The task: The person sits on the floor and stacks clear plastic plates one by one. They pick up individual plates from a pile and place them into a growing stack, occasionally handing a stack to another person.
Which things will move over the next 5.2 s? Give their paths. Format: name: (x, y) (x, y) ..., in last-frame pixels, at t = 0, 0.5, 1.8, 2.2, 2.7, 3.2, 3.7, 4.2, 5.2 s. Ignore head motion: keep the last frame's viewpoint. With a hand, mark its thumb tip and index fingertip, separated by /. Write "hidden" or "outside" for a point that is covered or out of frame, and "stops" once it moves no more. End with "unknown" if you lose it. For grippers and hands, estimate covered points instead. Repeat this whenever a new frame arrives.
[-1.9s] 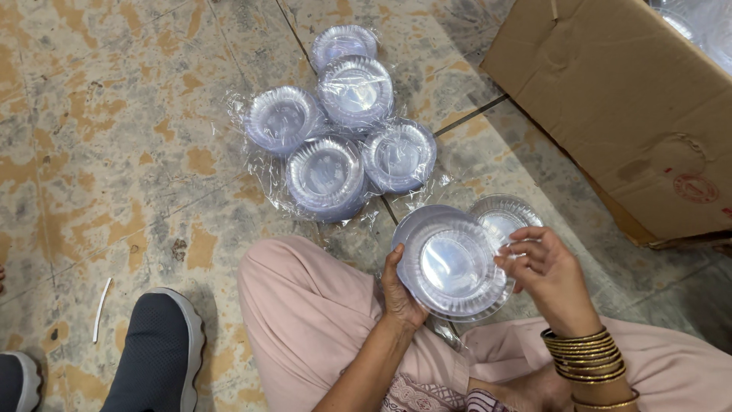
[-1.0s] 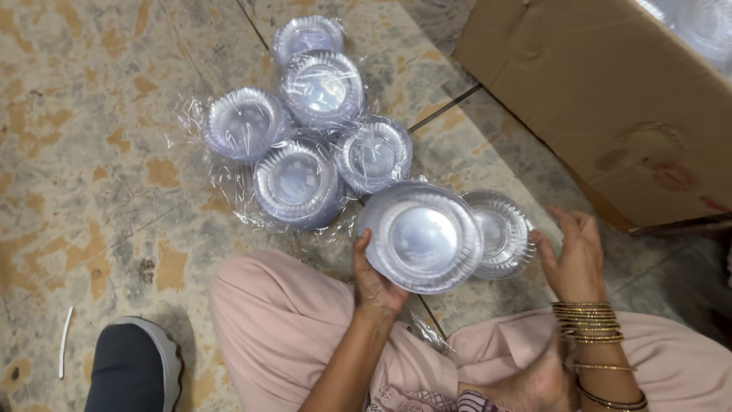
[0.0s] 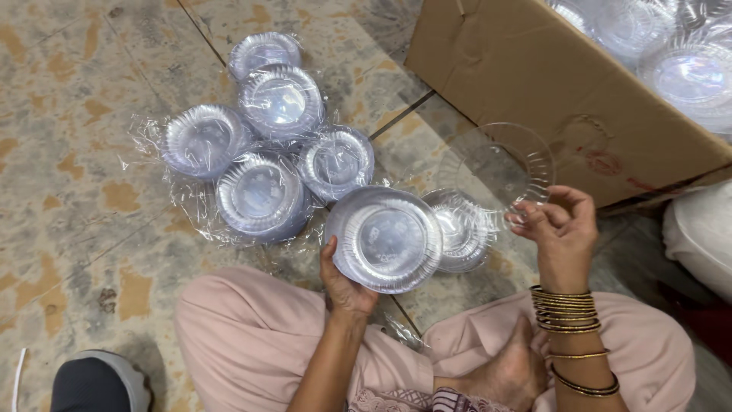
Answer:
stack of clear plastic plates: (383, 239) (383, 237) (396, 247) (402, 248) (401, 245) (403, 247) (399, 245) (383, 243) (398, 245)
clear plastic plate: hidden hidden (407, 253) (412, 255) (410, 251) (413, 252) (423, 246) (503, 175) hidden
left hand: (333, 239)/(359, 219) (328, 237)/(355, 216) (344, 244)/(374, 227) (357, 242)/(383, 229) (356, 240)/(381, 229) (357, 241)/(382, 229) (353, 240)/(378, 228) (334, 242)/(359, 223) (354, 240)/(376, 228)
right hand: (531, 207)/(551, 192) (531, 203)/(552, 187) (460, 236)/(456, 226) (450, 243)/(450, 225) (447, 244)/(453, 224) (453, 244)/(456, 228) (463, 235)/(464, 219) (542, 207)/(559, 198) (450, 241)/(451, 226)

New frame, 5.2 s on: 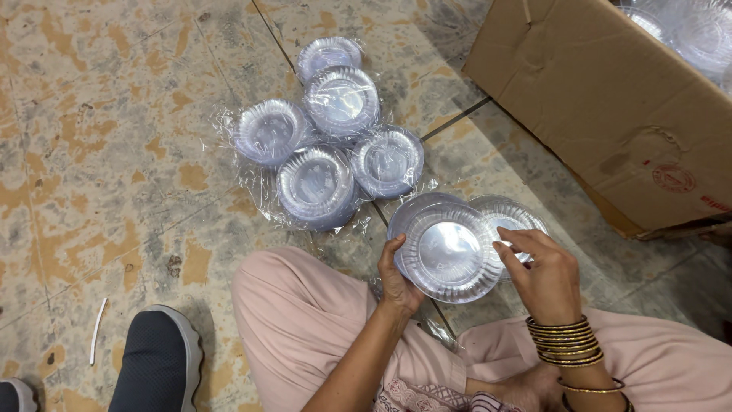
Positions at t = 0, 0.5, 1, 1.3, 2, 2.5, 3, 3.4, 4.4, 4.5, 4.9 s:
clear plastic plate: (453, 253) (458, 254) (460, 258) (458, 257) (492, 230) (474, 246) (470, 247) (468, 247) (475, 258) (475, 258) (483, 262)
left hand: (400, 236)/(421, 228) (404, 239)/(422, 229) (405, 240)/(424, 231) (404, 239)/(426, 231) (406, 240)/(428, 233) (415, 242)/(431, 234) (414, 241)/(434, 235) (411, 241)/(433, 234) (423, 249)/(435, 243) (424, 251)/(434, 245) (431, 261)/(435, 238)
right hand: (497, 245)/(500, 231) (489, 248)/(494, 228) (497, 252)/(508, 236) (496, 251)/(504, 239) (529, 236)/(542, 215) (519, 245)/(518, 222) (516, 246)/(509, 214) (515, 247)/(511, 212) (504, 242)/(512, 214) (503, 238)/(510, 214) (519, 231)/(513, 212)

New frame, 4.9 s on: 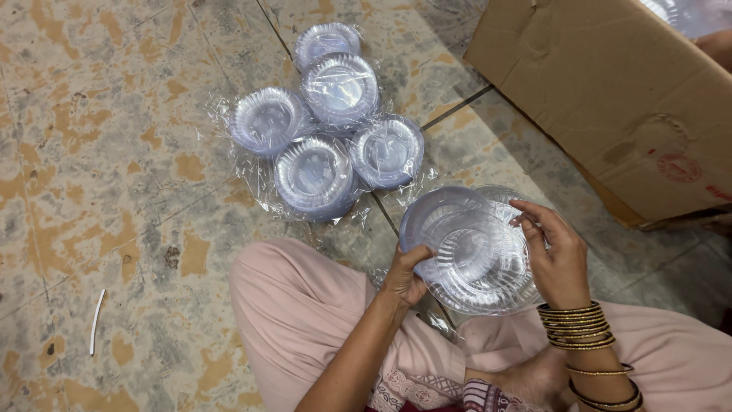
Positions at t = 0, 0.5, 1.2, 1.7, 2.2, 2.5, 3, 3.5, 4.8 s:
stack of clear plastic plates: (452, 239) (449, 238) (434, 228) (414, 222) (424, 221) (431, 225) (432, 225) (400, 218) (438, 234)
clear plastic plate: (484, 252) (523, 202) hidden hidden hidden hidden hidden hidden hidden
clear plastic plate: hidden hidden (472, 240) (499, 229) (518, 229) (515, 228) (515, 228) hidden hidden
clear plastic plate: hidden hidden hidden hidden (445, 235) (459, 242) (465, 242) (542, 192) hidden
left hand: (431, 251)/(435, 229) (428, 252)/(431, 232) (415, 245)/(410, 222) (395, 238)/(394, 229) (406, 241)/(403, 221) (417, 246)/(413, 224) (414, 233)/(411, 215) (383, 228)/(386, 214) (415, 239)/(418, 226)
right hand: (520, 221)/(515, 201) (575, 203)/(575, 203) (522, 228)/(520, 218) (572, 218)/(588, 215) (562, 221)/(580, 201) (506, 231)/(506, 219) (512, 232)/(515, 229) (584, 211)/(592, 195) (505, 240)/(506, 234)

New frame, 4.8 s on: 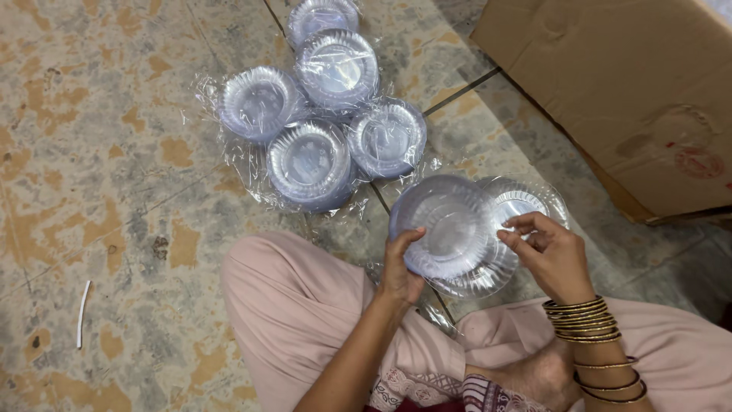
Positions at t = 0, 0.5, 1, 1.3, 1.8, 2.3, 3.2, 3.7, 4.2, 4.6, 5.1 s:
stack of clear plastic plates: (439, 225) (424, 220) (427, 218) (445, 229) (429, 221) (433, 220) (449, 232) (451, 230) (450, 230) (417, 218) (427, 220)
clear plastic plate: (469, 244) (558, 170) (521, 221) (517, 221) hidden hidden hidden hidden hidden hidden hidden
clear plastic plate: hidden hidden hidden (466, 239) (573, 164) (527, 218) (525, 223) (525, 223) hidden hidden hidden
clear plastic plate: hidden hidden hidden hidden hidden hidden (453, 235) (454, 233) (478, 229) (535, 189) (521, 221)
left hand: (416, 231)/(418, 216) (397, 224)/(405, 215) (398, 221)/(408, 211) (417, 225)/(422, 212) (398, 218)/(407, 210) (376, 211)/(404, 196) (397, 214)/(424, 206) (397, 213)/(425, 204) (395, 214)/(423, 205) (360, 212)/(388, 194) (368, 213)/(397, 196)
right hand: (509, 233)/(510, 225) (591, 205)/(602, 190) (580, 214)/(594, 198) (520, 225)/(524, 218) (601, 205)/(609, 188) (578, 219)/(583, 201) (499, 232)/(504, 215) (499, 232)/(505, 207) (521, 223)/(526, 207) (566, 214)/(585, 194) (547, 215)/(568, 188)

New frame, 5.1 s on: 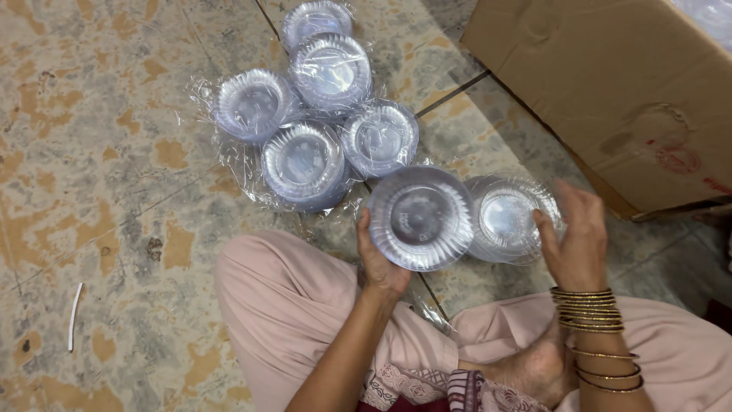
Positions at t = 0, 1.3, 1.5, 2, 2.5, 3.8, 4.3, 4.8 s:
stack of clear plastic plates: (420, 217) (436, 224) stops
clear plastic plate: hidden (449, 229) (450, 227) (488, 203) (517, 176) hidden hidden hidden
clear plastic plate: hidden hidden hidden hidden hidden (451, 226) (493, 209) (532, 209)
left hand: (362, 211)/(391, 195) (384, 213)/(409, 201) (399, 216)/(411, 205) (399, 219)/(411, 209) (398, 219)/(410, 209) (397, 216)/(410, 206) (402, 224)/(415, 215) (401, 222)/(415, 213)
right hand: (536, 211)/(555, 185) (499, 232)/(501, 222) (503, 230)/(505, 224) (534, 218)/(540, 209) (547, 215)/(553, 198) (501, 222)/(508, 212) (532, 212)/(540, 201) (563, 209)/(574, 187)

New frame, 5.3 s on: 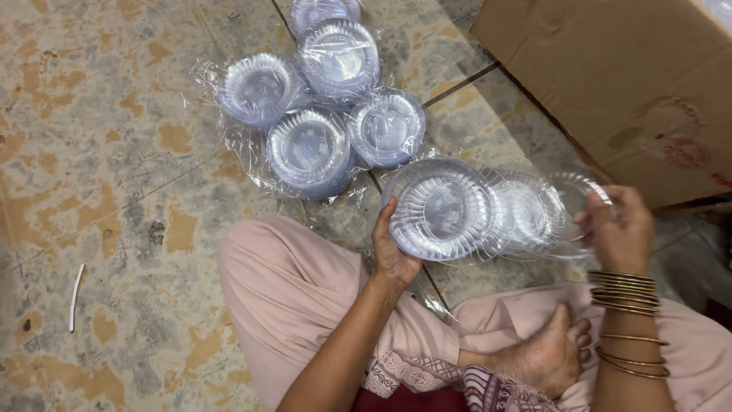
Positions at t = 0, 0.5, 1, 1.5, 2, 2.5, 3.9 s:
stack of clear plastic plates: (437, 209) (451, 223) (406, 200) (347, 184) (356, 186) (412, 202) (422, 216)
clear plastic plate: (557, 214) (518, 211) hidden hidden hidden hidden hidden
clear plastic plate: hidden (469, 230) (546, 186) (518, 210) (518, 210) hidden hidden
clear plastic plate: hidden hidden hidden hidden hidden (416, 203) (550, 186)
left hand: (393, 201)/(415, 193) (418, 213)/(433, 209) (369, 200)/(381, 190) (307, 194)/(322, 173) (305, 191)/(330, 165) (369, 198)/(389, 180) (379, 204)/(401, 196)
right hand: (599, 190)/(605, 187) (506, 217)/(518, 203) (588, 198)/(588, 193) (438, 264)/(433, 226) (434, 248)/(425, 237) (507, 236)/(515, 212) (591, 216)/(603, 198)

